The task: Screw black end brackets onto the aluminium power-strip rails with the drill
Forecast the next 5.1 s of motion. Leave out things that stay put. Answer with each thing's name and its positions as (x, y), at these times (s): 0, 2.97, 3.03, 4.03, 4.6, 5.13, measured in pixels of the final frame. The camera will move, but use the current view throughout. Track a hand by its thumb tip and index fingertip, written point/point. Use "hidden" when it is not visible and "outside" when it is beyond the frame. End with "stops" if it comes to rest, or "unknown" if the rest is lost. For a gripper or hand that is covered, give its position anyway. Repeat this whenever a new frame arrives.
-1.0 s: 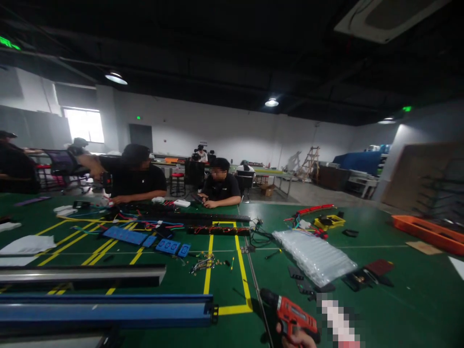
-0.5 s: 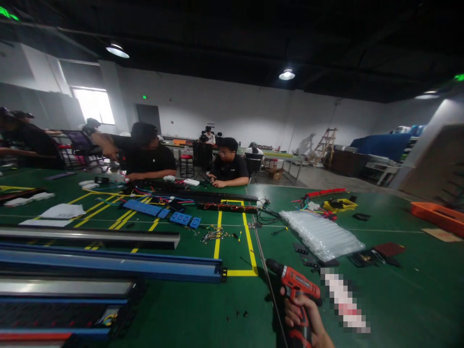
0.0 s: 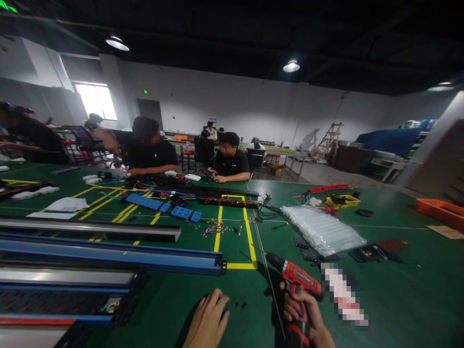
red and black cordless drill: (299, 278) hidden hidden (280, 285) (278, 284) (277, 282)
left hand: (224, 310)/(232, 300) (206, 282)/(206, 267) (208, 278)/(209, 260) (219, 285)/(224, 266) stops

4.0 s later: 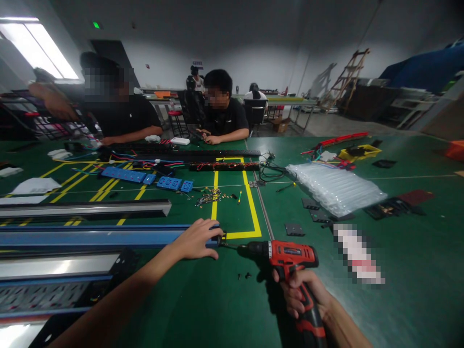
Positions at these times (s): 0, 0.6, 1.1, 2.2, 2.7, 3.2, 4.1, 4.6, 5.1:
red and black cordless drill: (289, 256) (286, 254) (285, 253) (281, 244) stops
right hand: (291, 284)/(274, 275) (289, 283)/(273, 274) (289, 280)/(271, 271) (286, 256)/(281, 261) (286, 256)/(278, 259) (287, 256)/(281, 258) (286, 257)/(277, 258) (285, 261)/(270, 263) (287, 261)/(274, 267)

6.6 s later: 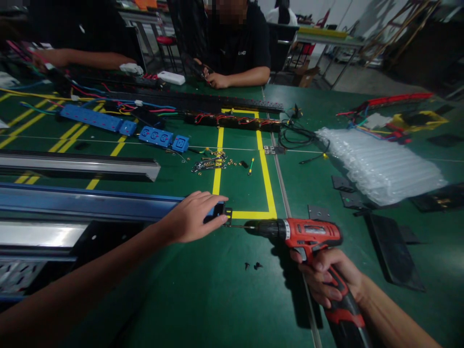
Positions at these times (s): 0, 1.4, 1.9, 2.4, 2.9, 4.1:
red and black cordless drill: (308, 235) (308, 225) (307, 227) (310, 233) stops
right hand: (318, 269)/(301, 260) (313, 246)/(312, 254) (313, 247)/(310, 251) (313, 256)/(301, 257) (314, 248)/(311, 253) (315, 256)/(303, 257)

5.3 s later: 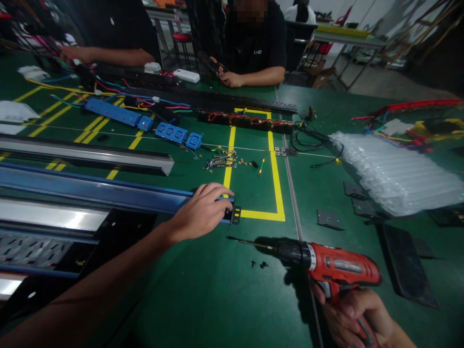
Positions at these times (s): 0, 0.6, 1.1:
red and black cordless drill: (336, 266) (335, 266) (338, 281)
blue aluminium rail: (118, 194) (123, 194) (100, 197)
left hand: (223, 208)/(231, 212) (224, 209)/(231, 214) (241, 257)/(244, 243)
right hand: (339, 310)/(323, 301) (341, 307)/(316, 290) (341, 329)/(319, 311)

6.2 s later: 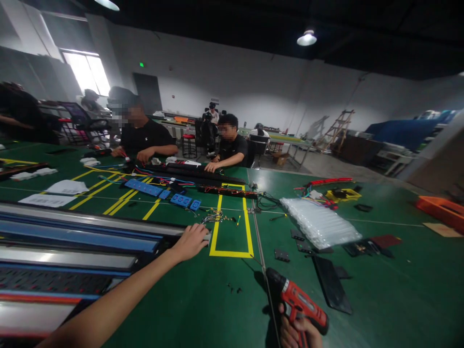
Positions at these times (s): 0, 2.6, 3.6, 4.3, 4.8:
red and black cordless drill: (299, 302) (301, 299) (300, 304) (270, 325) (276, 339)
silver and black aluminium rail: (102, 221) (77, 218) (64, 221) stops
left hand: (208, 241)/(209, 240) (214, 248)/(217, 247) (226, 283)/(229, 284) (204, 284)/(203, 282) (206, 287)/(206, 283)
right hand: (295, 320)/(283, 310) (301, 322)/(286, 305) (296, 327)/(285, 308) outside outside

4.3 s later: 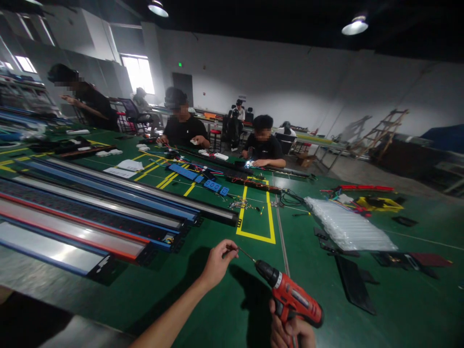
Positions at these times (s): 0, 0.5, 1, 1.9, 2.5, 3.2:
red and black cordless drill: (292, 295) (297, 306) (298, 310) (296, 314) (299, 285) (283, 229)
silver and black aluminium rail: (134, 188) (134, 188) (134, 188) (134, 188) (134, 188) (158, 195)
small black screw: (237, 248) (238, 252) (239, 255) (237, 258) (243, 240) (246, 215)
left hand: (237, 250)/(235, 249) (239, 252)/(238, 250) (240, 254)/(239, 252) (235, 260)/(239, 262) (238, 254)/(240, 234) (233, 227)/(240, 221)
right hand: (286, 327)/(272, 310) (289, 339)/(278, 322) (291, 345)/(278, 326) outside/(279, 330) (294, 312)/(283, 299) (279, 240)/(273, 236)

